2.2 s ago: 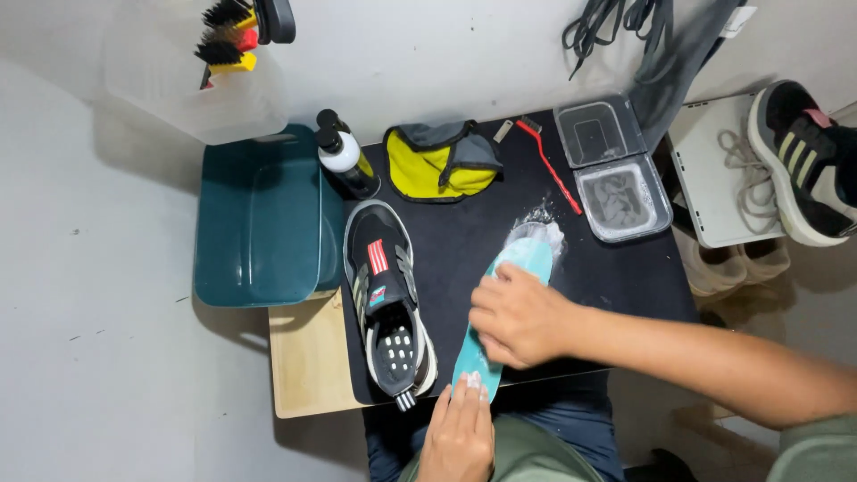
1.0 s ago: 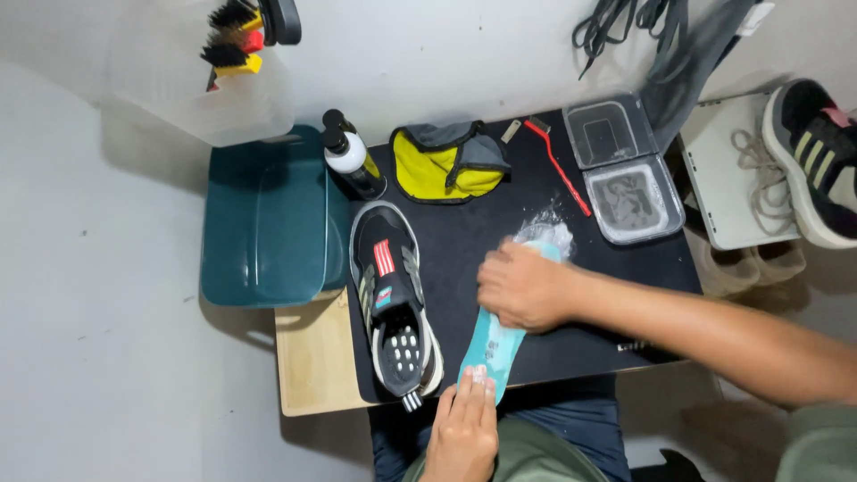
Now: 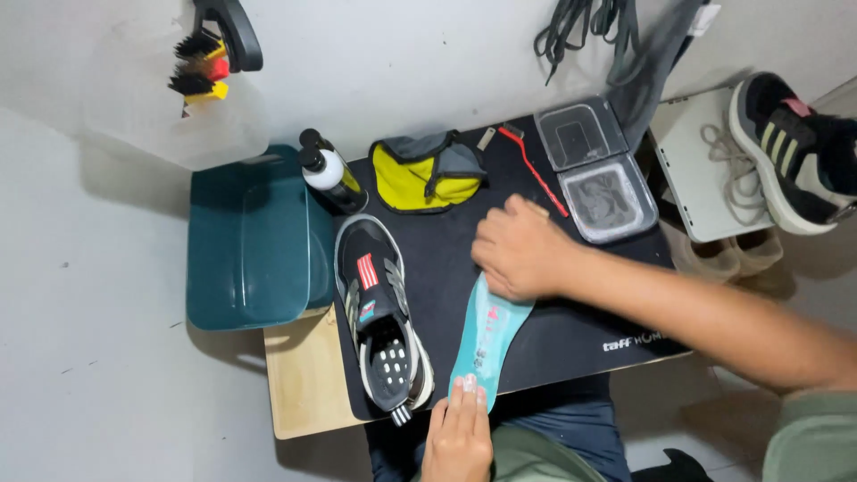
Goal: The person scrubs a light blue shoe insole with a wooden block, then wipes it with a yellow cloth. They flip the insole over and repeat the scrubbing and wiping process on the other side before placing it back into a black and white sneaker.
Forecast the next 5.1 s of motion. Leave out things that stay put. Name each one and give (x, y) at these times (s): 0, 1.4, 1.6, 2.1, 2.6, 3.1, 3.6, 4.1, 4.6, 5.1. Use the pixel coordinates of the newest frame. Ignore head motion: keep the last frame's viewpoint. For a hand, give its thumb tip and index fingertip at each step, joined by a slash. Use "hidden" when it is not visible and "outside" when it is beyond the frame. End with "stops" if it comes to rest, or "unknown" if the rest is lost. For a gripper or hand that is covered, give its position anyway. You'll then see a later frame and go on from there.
wooden block brush: (528, 236) (511, 348) (542, 246) (534, 258) (510, 315) (502, 349) (521, 320) (553, 261) (543, 279) (507, 354)
right hand: (483, 266)/(493, 257) (490, 377)/(498, 365) (499, 280)/(512, 273) (492, 284)/(504, 278) (486, 335)/(496, 324) (475, 369)/(487, 362) (499, 347)/(508, 341) (509, 299)/(521, 290) (497, 304)/(511, 297) (479, 380)/(492, 366)

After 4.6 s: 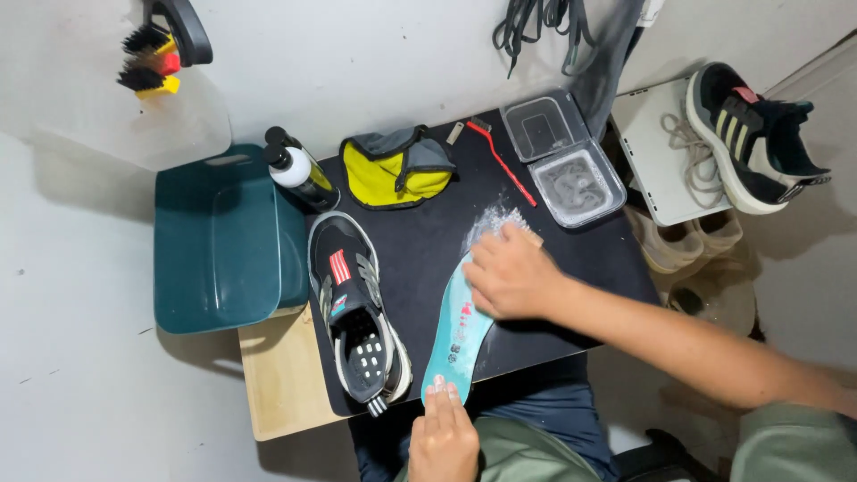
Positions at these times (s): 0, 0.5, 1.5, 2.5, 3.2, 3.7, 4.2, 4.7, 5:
wooden block brush: (516, 265) (483, 340) (496, 242) (470, 283) (485, 229) (482, 242) (464, 328) (467, 340) (474, 298)
right hand: (472, 292)/(485, 283) (457, 366)/(470, 352) (462, 287)/(472, 280) (440, 308)/(450, 299) (445, 268)/(453, 259) (447, 272)/(454, 262) (441, 355)/(448, 340) (447, 373)/(456, 360) (446, 330)/(459, 314)

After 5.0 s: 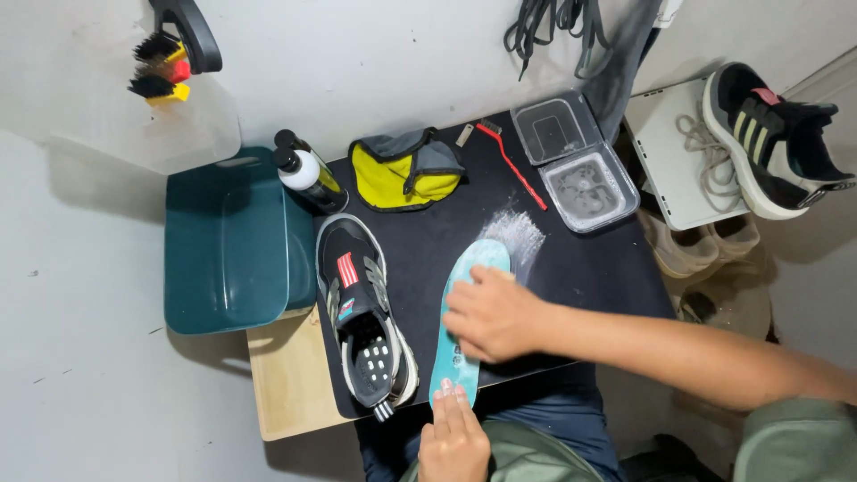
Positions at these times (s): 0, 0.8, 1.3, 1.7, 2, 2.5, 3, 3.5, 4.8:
wooden block brush: (487, 305) (490, 272) (471, 351) (465, 324) (490, 244) (599, 292) stops
yellow and grey cloth: (406, 170) (406, 170) (406, 170) (406, 170) (406, 170) (406, 170) (406, 170) (395, 172) (461, 223)
left hand: (457, 413)/(458, 395) (457, 411)/(458, 390) (459, 414)/(458, 396) (459, 412)/(460, 398) (457, 409)/(458, 390) (486, 388)/(469, 360) (481, 365)/(461, 338) stops
right hand: (458, 337)/(471, 321) (462, 301)/(473, 292) (448, 376)/(456, 361) (439, 352)/(449, 341) (451, 263)/(462, 255) (547, 274)/(564, 279) (504, 293)/(526, 272) (425, 192)/(435, 160) (477, 222)/(477, 213)

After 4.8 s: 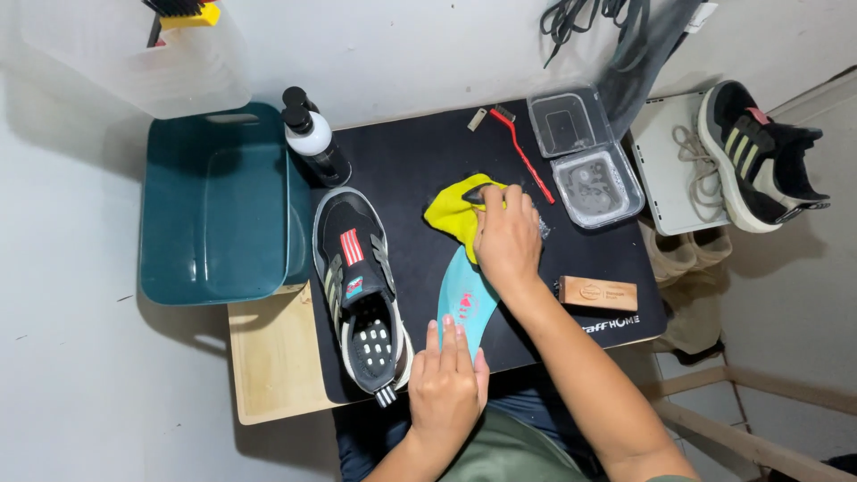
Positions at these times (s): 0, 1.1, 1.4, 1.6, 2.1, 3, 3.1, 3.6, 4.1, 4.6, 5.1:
yellow and grey cloth: (469, 212) (476, 231) (456, 324) (453, 321) (482, 201) (483, 206) (485, 213) (484, 237) (449, 314) (470, 242) (461, 258)
left hand: (480, 353)/(459, 329) (485, 363)/(460, 328) (478, 406)/(457, 361) (465, 395)/(455, 361) (461, 398)/(455, 366) (466, 398)/(456, 365) stops
right hand: (483, 212)/(485, 203) (501, 245)/(492, 225) (468, 350)/(464, 334) (467, 339)/(459, 326) (486, 230)/(489, 212) (484, 229)/(493, 221) (487, 246)/(492, 230) (490, 262)/(495, 258) (471, 338)/(468, 321) (476, 265)/(483, 262) (475, 284)/(477, 266)

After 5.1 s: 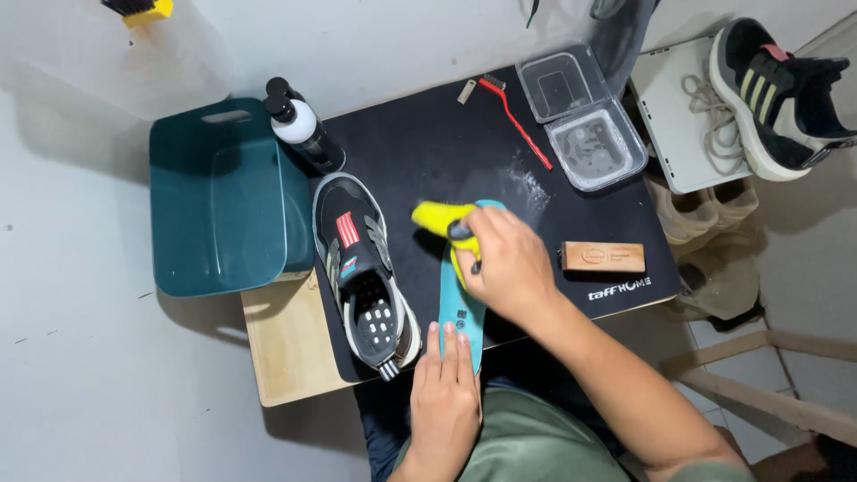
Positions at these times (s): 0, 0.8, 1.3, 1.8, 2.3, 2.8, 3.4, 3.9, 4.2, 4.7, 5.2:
light blue shoe insole: (463, 287) (470, 288) (468, 285) (476, 275) (478, 272) (479, 283) (481, 284) (484, 282) (478, 280) (466, 306) (467, 314)
yellow and grey cloth: (454, 228) (461, 159) (511, 322) (540, 318) (550, 315) (549, 321) (550, 320) (550, 322) (547, 318) (543, 324) (542, 341)
left hand: (476, 369)/(462, 337) (477, 372)/(464, 339) (493, 369)/(467, 334) (499, 306)/(489, 268) (509, 267)/(492, 218) (521, 261)/(497, 213) (523, 252)/(499, 214) (516, 284)/(498, 231) (503, 346)/(488, 303) (490, 373)/(464, 333) (466, 383)/(464, 339)
right hand: (471, 253)/(472, 234) (461, 183)/(471, 166) (517, 305)/(519, 313) (550, 301)/(539, 310) (557, 299)/(550, 308) (555, 304)/(550, 314) (555, 305)/(548, 314) (555, 305)/(550, 314) (554, 305)/(547, 311) (553, 307)/(533, 301) (543, 330)/(541, 332)

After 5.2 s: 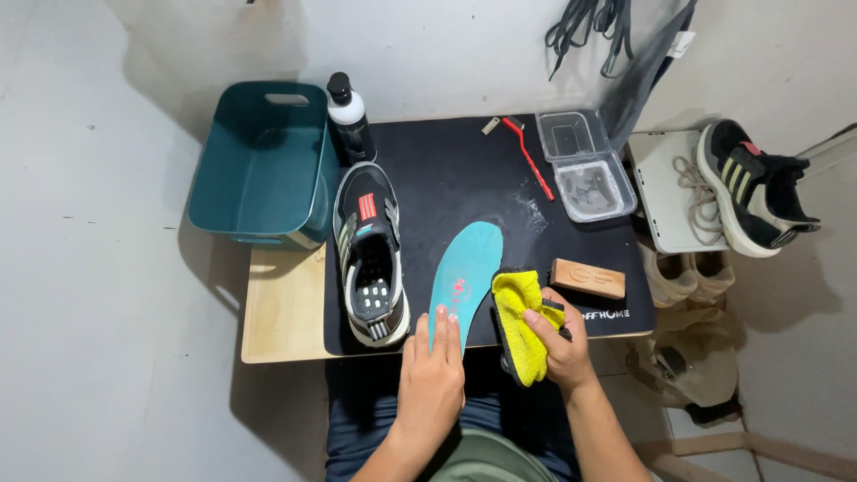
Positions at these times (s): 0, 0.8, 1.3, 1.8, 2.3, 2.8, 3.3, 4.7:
light blue shoe insole: (458, 297) (455, 288) (456, 285) (458, 280) (459, 282) (459, 279) (460, 282) (454, 291)
yellow and grey cloth: (524, 324) (475, 324) (461, 234) (451, 245) (472, 262) (486, 261) (484, 229) (462, 235)
left hand: (445, 365)/(451, 318) (448, 349)/(448, 313) (449, 345)/(452, 306) (449, 339)/(453, 302) (453, 345)/(454, 302) (449, 342)/(454, 303) (450, 349)/(454, 303) (426, 368)/(442, 350)
right hand: (526, 313)/(524, 317) (480, 331)/(473, 315) (483, 257)/(476, 239) (477, 269)/(460, 248) (489, 291)/(481, 260) (500, 289)/(496, 260) (497, 265)/(490, 245) (480, 257)/(474, 246)

